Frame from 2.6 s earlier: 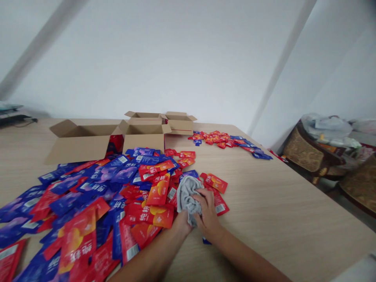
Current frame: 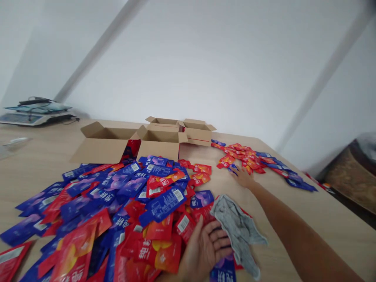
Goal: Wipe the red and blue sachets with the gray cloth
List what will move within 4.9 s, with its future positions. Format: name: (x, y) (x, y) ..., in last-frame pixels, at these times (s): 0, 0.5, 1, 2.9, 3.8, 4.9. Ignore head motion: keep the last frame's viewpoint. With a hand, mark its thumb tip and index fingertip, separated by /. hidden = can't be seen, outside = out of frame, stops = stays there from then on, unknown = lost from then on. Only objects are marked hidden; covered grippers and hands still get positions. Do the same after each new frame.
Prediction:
gray cloth: (238, 227) (238, 227) (238, 227) (216, 233) (238, 255) (238, 255)
red sachet: (226, 162) (247, 191) (249, 192) hidden outside (167, 260)
blue sachet: (233, 168) (281, 239) (294, 248) (294, 248) (294, 248) (259, 199)
red sachet: hidden (275, 201) (291, 213) stops
right hand: (233, 173)/(232, 167) (265, 210)/(261, 201) (257, 198)/(256, 192) (214, 227)/(216, 220) (208, 280)/(212, 249) (262, 206)/(264, 200)

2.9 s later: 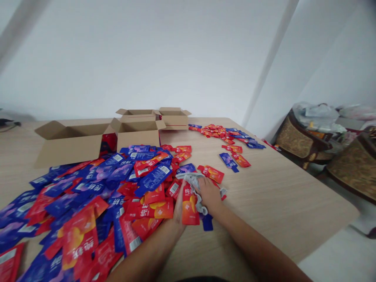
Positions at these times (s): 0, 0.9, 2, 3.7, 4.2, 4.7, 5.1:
gray cloth: (196, 186) (206, 186) (206, 186) (209, 175) (197, 182) (213, 190) (213, 190)
red sachet: hidden (203, 232) (161, 213) stops
blue sachet: (229, 161) (229, 161) (225, 159) (199, 198) (191, 198) (184, 197) (183, 155)
right hand: (195, 186)/(196, 181) (194, 216)/(195, 198) (229, 165)/(230, 161) (211, 173)/(211, 172) (185, 195)/(185, 194) (184, 216)/(180, 191) (191, 152)/(188, 149)

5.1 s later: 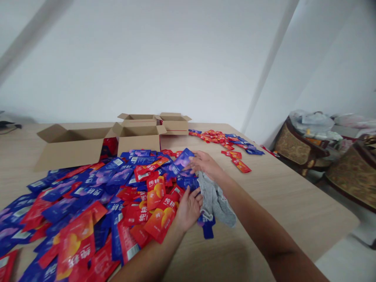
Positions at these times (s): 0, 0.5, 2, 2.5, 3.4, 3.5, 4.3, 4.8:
gray cloth: (215, 201) (215, 201) (195, 179) (181, 204) (212, 187) stops
blue sachet: (184, 160) hidden (178, 149) stops
red sachet: (241, 165) (237, 164) (198, 200) (194, 179) (188, 179) (188, 164) (169, 176) (169, 176)
red sachet: (232, 154) (232, 154) (232, 154) (232, 154) (232, 154) (232, 154) (226, 159) (193, 195)
left hand: (192, 186)/(203, 188) (197, 191)/(201, 187) (197, 192)/(200, 187) (191, 198)/(191, 198) (195, 189)/(202, 189) (195, 189)/(204, 188) (193, 189)/(204, 188) (192, 187)/(194, 182)
right hand: (192, 158)/(190, 154) (240, 169)/(239, 168) (203, 181)/(198, 175) (185, 204)/(183, 204) (191, 171)/(190, 173) (188, 158)/(186, 163) (233, 160)/(230, 159) (209, 178)/(209, 170)

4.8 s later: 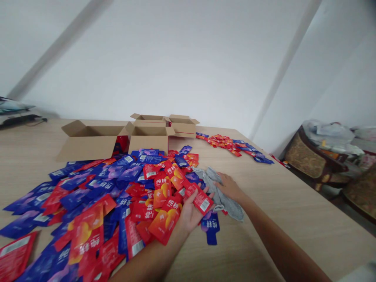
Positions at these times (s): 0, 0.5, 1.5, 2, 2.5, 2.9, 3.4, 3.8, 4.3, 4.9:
gray cloth: (219, 193) (202, 182) (197, 189) (207, 183) (229, 203) (229, 203) (229, 203) (229, 203) (229, 203) (227, 209)
red sachet: (199, 197) (200, 202) (196, 205) (194, 207) (197, 214) (200, 168) (193, 174) (193, 174) (193, 174) hidden
red sachet: hidden hidden hidden hidden hidden hidden (235, 151) (233, 151) (227, 160) (203, 196)
right hand: (215, 183)/(215, 174) (205, 193)/(201, 190) (190, 213)/(187, 214) (210, 187)/(206, 182) (205, 214)/(189, 205) (202, 171)/(201, 169) (231, 160)/(230, 156) (235, 156)/(236, 156) (234, 164)/(230, 168) (222, 195)/(219, 184)

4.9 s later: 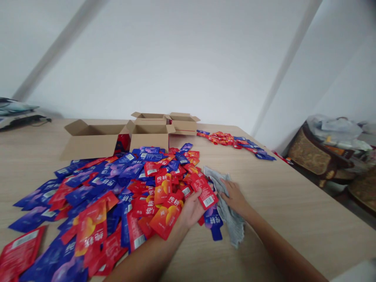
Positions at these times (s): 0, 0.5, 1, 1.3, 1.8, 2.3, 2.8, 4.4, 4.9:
gray cloth: (227, 205) (195, 196) (211, 209) (207, 203) (212, 203) (229, 190) (244, 182) (234, 183) (234, 183)
red sachet: (203, 192) (200, 178) (198, 186) (195, 184) (200, 183) (205, 192) (205, 192) (198, 177) (195, 178)
left hand: (202, 190)/(208, 185) (196, 191)/(200, 189) (203, 192)/(207, 188) (202, 191)/(204, 186) (206, 193)/(208, 191) (202, 190)/(205, 188) (202, 192)/(206, 188) (203, 190)/(209, 200) (201, 192)/(209, 203)
right hand: (222, 191)/(220, 180) (202, 201)/(195, 189) (209, 189)/(208, 179) (205, 199)/(206, 186) (212, 195)/(210, 196) (231, 175)/(232, 185) (241, 169)/(246, 176) (254, 157)/(258, 152) (254, 157)/(259, 155)

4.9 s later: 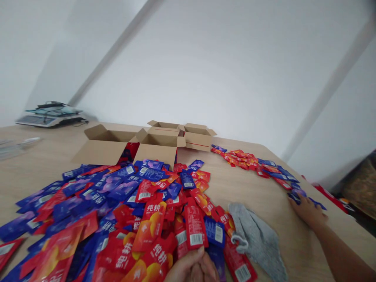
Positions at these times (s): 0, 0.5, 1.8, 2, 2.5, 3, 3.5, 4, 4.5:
gray cloth: (257, 239) (257, 239) (257, 239) (257, 239) (248, 228) (194, 228) (189, 237) (224, 242) (183, 265)
blue sachet: (298, 196) (284, 220) (254, 206) (200, 242) (201, 239) (197, 259) (194, 240) (191, 223) (200, 237)
blue sachet: (316, 204) (309, 235) (318, 273) stops
left hand: (202, 247)/(211, 279) (202, 240)/(212, 256) (202, 231)/(216, 236) (204, 235)/(215, 232) (196, 222)/(213, 230) (200, 228)/(209, 231) (195, 223)/(203, 229) (189, 214)/(193, 210) (192, 226)/(202, 235)
right hand: (291, 197)/(300, 194) (288, 237)/(289, 232) (262, 220)/(253, 221) (226, 234)/(218, 233) (257, 233)/(252, 221) (208, 247)/(194, 224) (204, 254)/(188, 231) (229, 241)/(223, 228) (200, 264)/(192, 249)

